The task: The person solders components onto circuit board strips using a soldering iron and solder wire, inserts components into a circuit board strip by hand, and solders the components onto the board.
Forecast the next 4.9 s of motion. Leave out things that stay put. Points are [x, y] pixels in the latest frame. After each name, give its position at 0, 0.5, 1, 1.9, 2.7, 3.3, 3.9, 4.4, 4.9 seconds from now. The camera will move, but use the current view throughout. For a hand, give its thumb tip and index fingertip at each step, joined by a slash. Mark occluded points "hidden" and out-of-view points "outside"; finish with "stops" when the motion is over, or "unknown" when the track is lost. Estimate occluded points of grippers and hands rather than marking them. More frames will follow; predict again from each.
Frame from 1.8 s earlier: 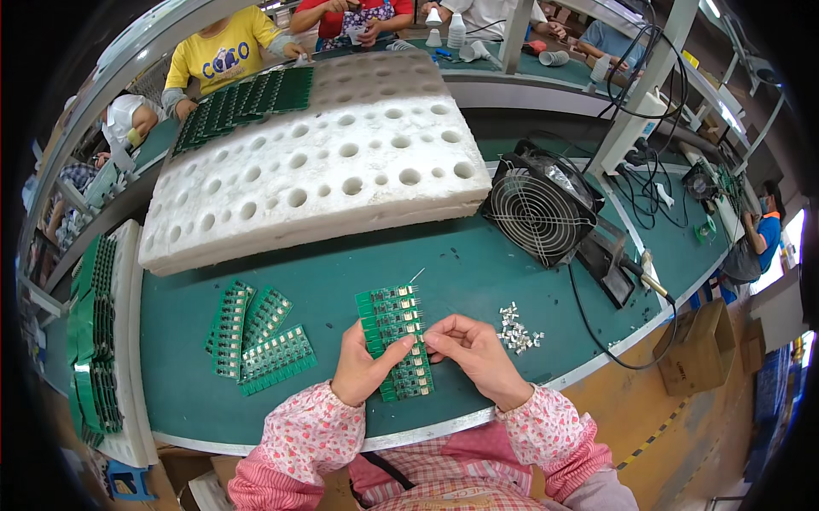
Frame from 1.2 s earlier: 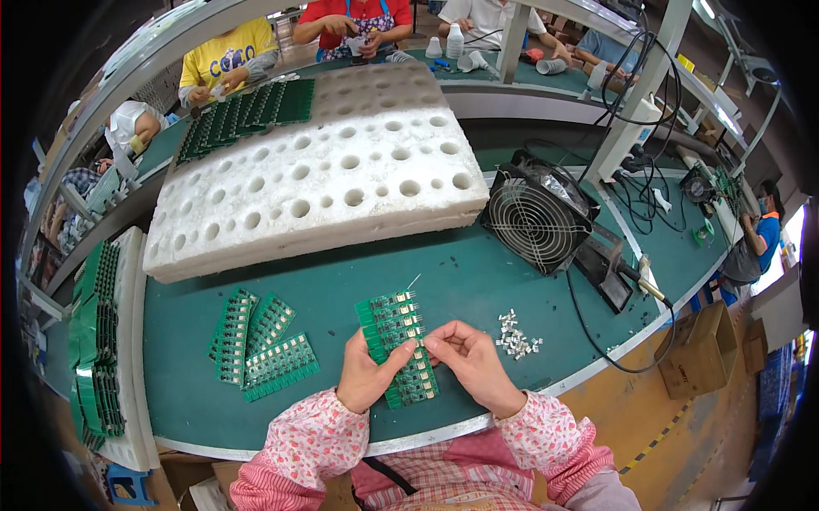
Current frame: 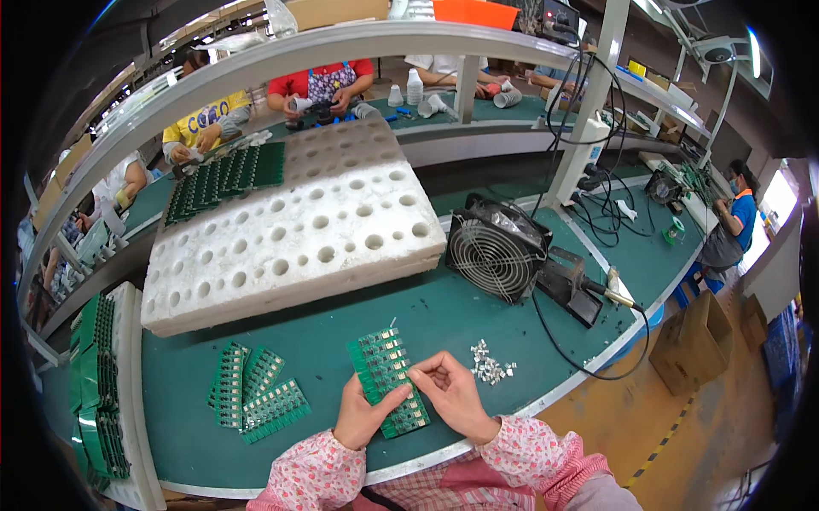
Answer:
green circuit board strip: [388, 381] [379, 371] [399, 370] [403, 367] [380, 373] [381, 375] [379, 377] [378, 371] [373, 367]
left hand: [407, 388]/[396, 368] [397, 378]/[388, 361] [417, 377]/[411, 357] [419, 376]/[413, 357] [397, 381]/[390, 367] stops
right hand: [416, 372]/[419, 368] [467, 365]/[469, 355] [480, 362]/[480, 357] [487, 360]/[484, 356] [412, 374]/[410, 374] [413, 374]/[411, 374] [411, 377]/[412, 374] [438, 364]/[443, 355] [475, 350]/[479, 343]

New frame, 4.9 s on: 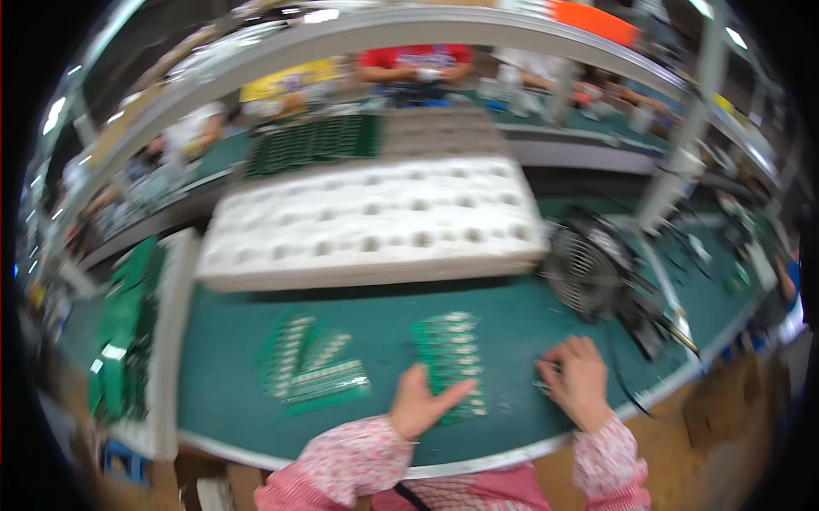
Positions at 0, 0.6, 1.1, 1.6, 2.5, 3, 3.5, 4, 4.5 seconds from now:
green circuit board strip: [450, 365] [477, 363] [457, 363] [456, 364] [453, 365] [461, 366] [454, 361] stops
left hand: [473, 384]/[465, 365] [492, 383]/[490, 358] [477, 381]/[471, 360] unknown
right hand: [549, 367]/[556, 361] [562, 360]/[568, 357] [513, 370]/[506, 365] [501, 386]/[504, 382] [489, 379]/[488, 379] [491, 384]/[494, 380] [553, 357]/[562, 353] [536, 359]/[534, 351] [513, 377]/[510, 367]

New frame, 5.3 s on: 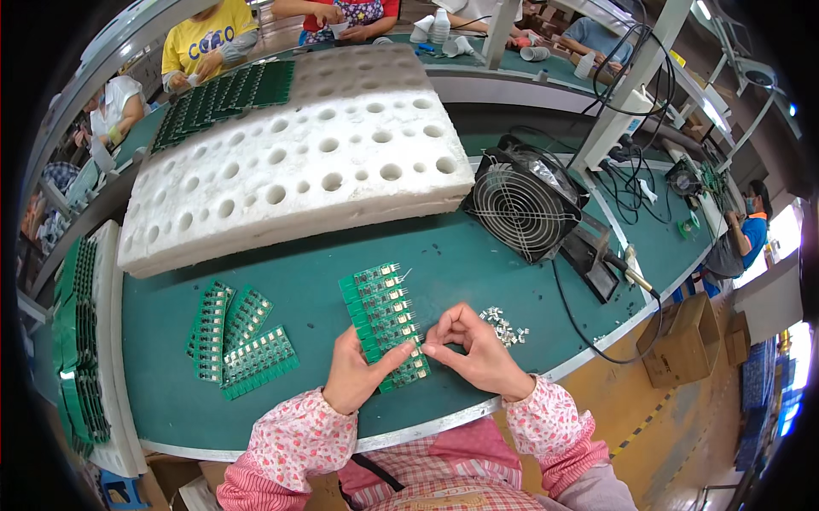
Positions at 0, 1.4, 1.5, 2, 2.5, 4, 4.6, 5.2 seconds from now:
green circuit board strip: [384, 326] [397, 311] [398, 310] [364, 306] [371, 312] [365, 312] [334, 277] [332, 277]
left hand: [410, 347]/[401, 325] [427, 341]/[415, 306] [427, 340]/[414, 306] [398, 336]/[384, 310] [403, 340]/[388, 313] [398, 339]/[385, 312] [360, 297]/[343, 274] [364, 295]/[348, 269]
right hand: [428, 350]/[440, 334] [501, 309]/[503, 306] [503, 307]/[501, 299] [435, 330]/[434, 327] [426, 336]/[423, 335] [420, 338]/[425, 334] [408, 352]/[404, 346] [413, 343]/[415, 338]

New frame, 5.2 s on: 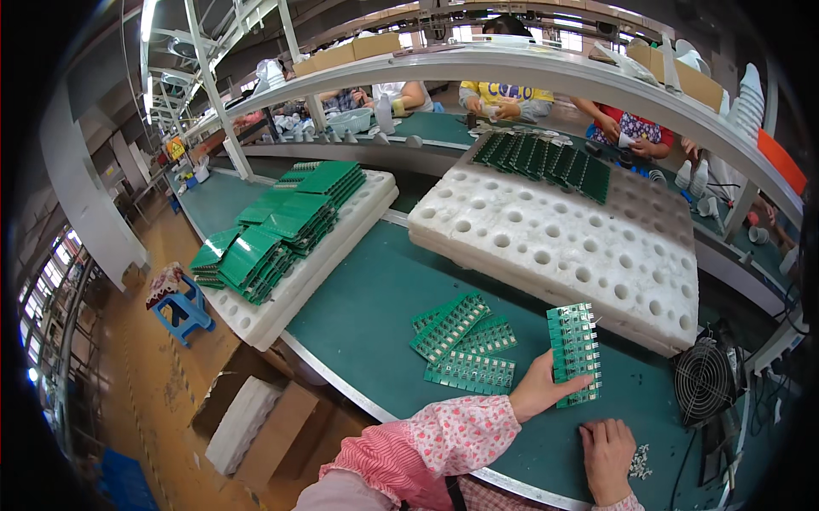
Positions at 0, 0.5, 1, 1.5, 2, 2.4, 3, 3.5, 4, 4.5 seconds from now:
green circuit board strip: [575, 354] [571, 369] [576, 378] [577, 381] [580, 379] [584, 383] [574, 455] [565, 460] stops
left hand: [588, 380]/[587, 356] [583, 398]/[582, 378] [584, 409]/[584, 386] [585, 413]/[586, 391] [586, 412]/[588, 388] [586, 418]/[591, 391] [539, 438]/[544, 428] [528, 446]/[536, 437] [531, 452]/[535, 438] [532, 456]/[537, 441]
right hand: [583, 434]/[588, 431] [587, 439]/[591, 434] [596, 425]/[590, 426] [593, 430]/[590, 432] [593, 431]/[595, 426] [591, 439]/[591, 427] [604, 485]/[608, 471] [593, 486]/[607, 471] stops

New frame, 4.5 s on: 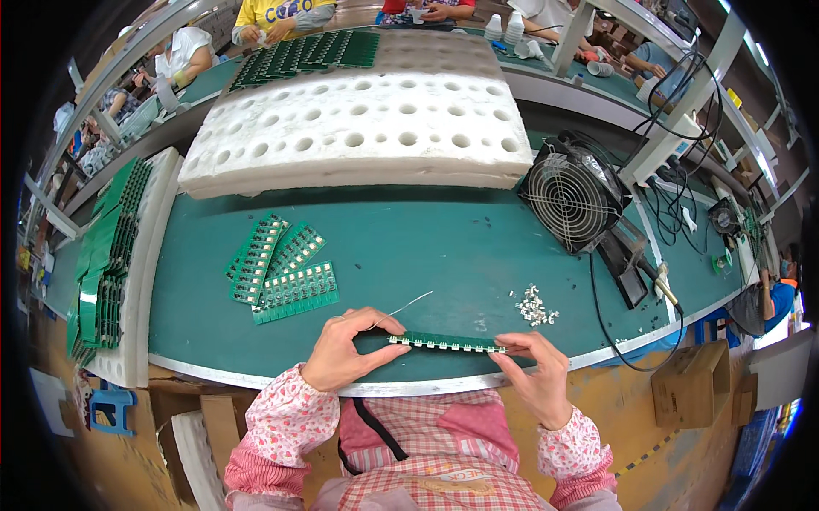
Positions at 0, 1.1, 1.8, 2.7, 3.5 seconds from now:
soldering iron: [663, 287] [663, 287] [663, 287] [661, 286] [584, 394]
piece of solder wire: [411, 303] [404, 325] [410, 373] [439, 384] [440, 392]
left hand: [402, 350]/[397, 333] [395, 362]/[392, 346] [388, 390]/[401, 369] [455, 395]/[450, 395] [460, 402]/[454, 401]
right hand: [495, 356]/[503, 337] [495, 363]/[502, 345] [493, 381]/[494, 359] [669, 277]/[656, 268] [580, 389]/[588, 382]

